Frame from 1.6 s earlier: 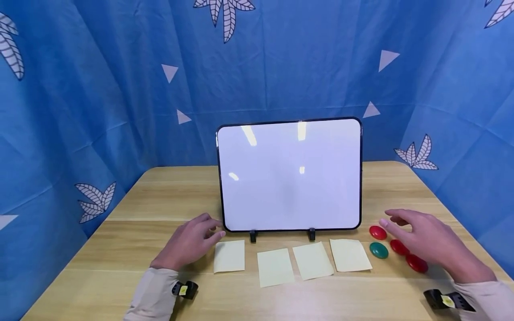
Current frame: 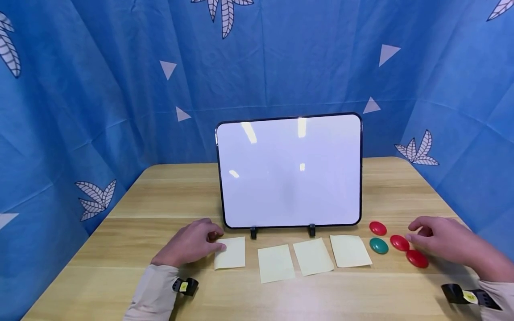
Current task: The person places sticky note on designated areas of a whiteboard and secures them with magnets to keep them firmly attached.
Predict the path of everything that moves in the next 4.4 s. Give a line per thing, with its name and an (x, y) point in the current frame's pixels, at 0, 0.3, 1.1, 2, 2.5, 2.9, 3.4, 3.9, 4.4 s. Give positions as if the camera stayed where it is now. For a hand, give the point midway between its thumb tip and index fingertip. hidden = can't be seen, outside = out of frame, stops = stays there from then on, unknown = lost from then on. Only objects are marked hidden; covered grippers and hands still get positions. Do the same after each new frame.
pale yellow sticky note: (230, 252) (228, 250) (230, 250) (226, 248) (223, 246) (221, 245) (220, 243) (217, 242) (212, 239)
round red magnet: (417, 259) (417, 259) hidden (416, 257) (415, 256) (416, 255) (418, 250) (415, 247) (413, 242)
left hand: (220, 244) (219, 242) (223, 240) (219, 243) (218, 243) (216, 240) (214, 234) (211, 232) (210, 229)

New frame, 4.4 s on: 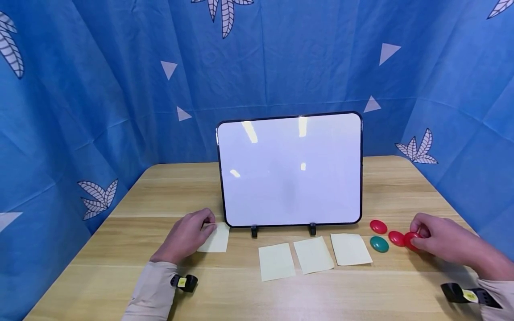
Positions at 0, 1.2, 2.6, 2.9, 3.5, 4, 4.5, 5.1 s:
pale yellow sticky note: (214, 238) (209, 237) (207, 215) (207, 213) (208, 207) (204, 203) (207, 200) (211, 200)
round red magnet: (414, 241) (408, 235) (407, 230) (406, 228) (407, 227) (403, 225) (399, 224) (396, 225)
left hand: (211, 228) (208, 224) (194, 210) (194, 208) (192, 204) (187, 203) (190, 202) (195, 202)
right hand: (410, 240) (407, 232) (403, 229) (403, 228) (402, 227) (399, 225) (395, 225) (393, 226)

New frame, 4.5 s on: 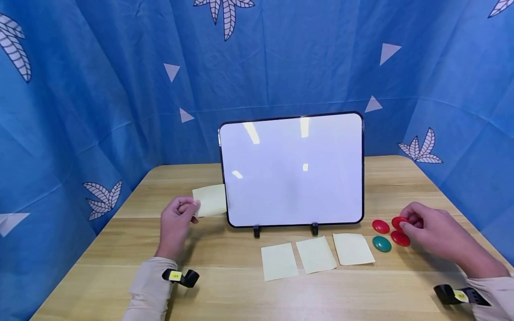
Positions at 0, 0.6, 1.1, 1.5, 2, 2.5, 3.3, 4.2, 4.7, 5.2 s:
pale yellow sticky note: (210, 201) (214, 201) (222, 199) (228, 193) (237, 181) (244, 176) (252, 179) stops
round red magnet: (402, 224) (398, 224) (388, 228) (381, 228) (377, 229) (371, 228) (347, 211) (321, 191) (315, 189) (302, 181)
left hand: (193, 203) (198, 202) (206, 200) (212, 194) (221, 181) (229, 174) (236, 179) (233, 179) stops
right hand: (398, 225) (395, 226) (384, 227) (379, 229) (377, 230) (371, 229) (349, 212) (322, 193) (316, 190) (303, 181)

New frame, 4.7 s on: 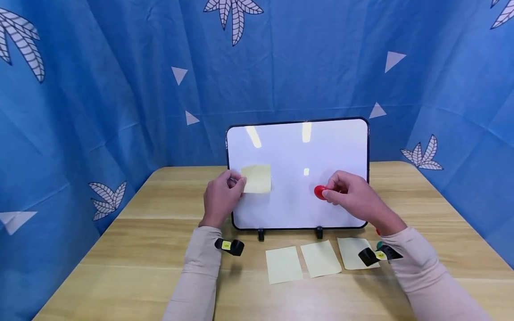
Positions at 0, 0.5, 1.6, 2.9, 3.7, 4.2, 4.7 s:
round red magnet: (321, 192) (309, 184) (291, 175) (269, 171) (262, 168) (257, 166) (254, 165)
right hand: (323, 192) (310, 184) (291, 174) (269, 170) (261, 169) (257, 168) (253, 166)

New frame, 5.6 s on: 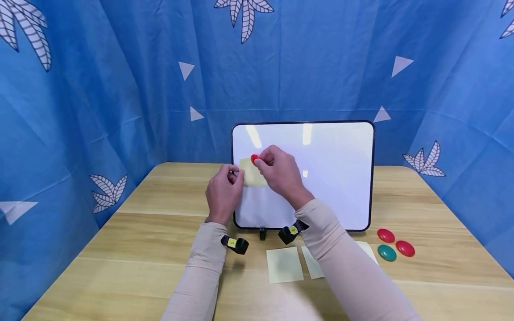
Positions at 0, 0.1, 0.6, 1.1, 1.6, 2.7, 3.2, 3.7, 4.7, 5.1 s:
left hand: (237, 171) (237, 171) (237, 171) (237, 171) (236, 170) (234, 170) (234, 171) (234, 171) (238, 173) (248, 177)
right hand: (254, 162) (253, 161) (253, 158) (252, 156) (251, 155) (249, 154) (249, 154) (249, 153) (263, 161) (272, 170)

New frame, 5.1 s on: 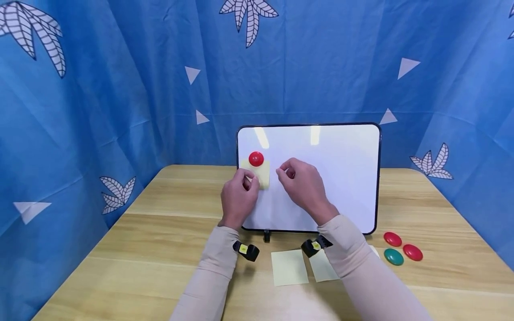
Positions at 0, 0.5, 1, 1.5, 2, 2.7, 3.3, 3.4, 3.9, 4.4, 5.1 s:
left hand: (252, 178) (266, 186) (270, 197) (278, 214) (283, 233) (291, 248) (292, 249) (291, 249) (292, 251) (292, 253) (288, 254)
right hand: (276, 171) (286, 183) (287, 197) (297, 205) (308, 212) (319, 221) (334, 228) (338, 229) (362, 231) (378, 232) (385, 234)

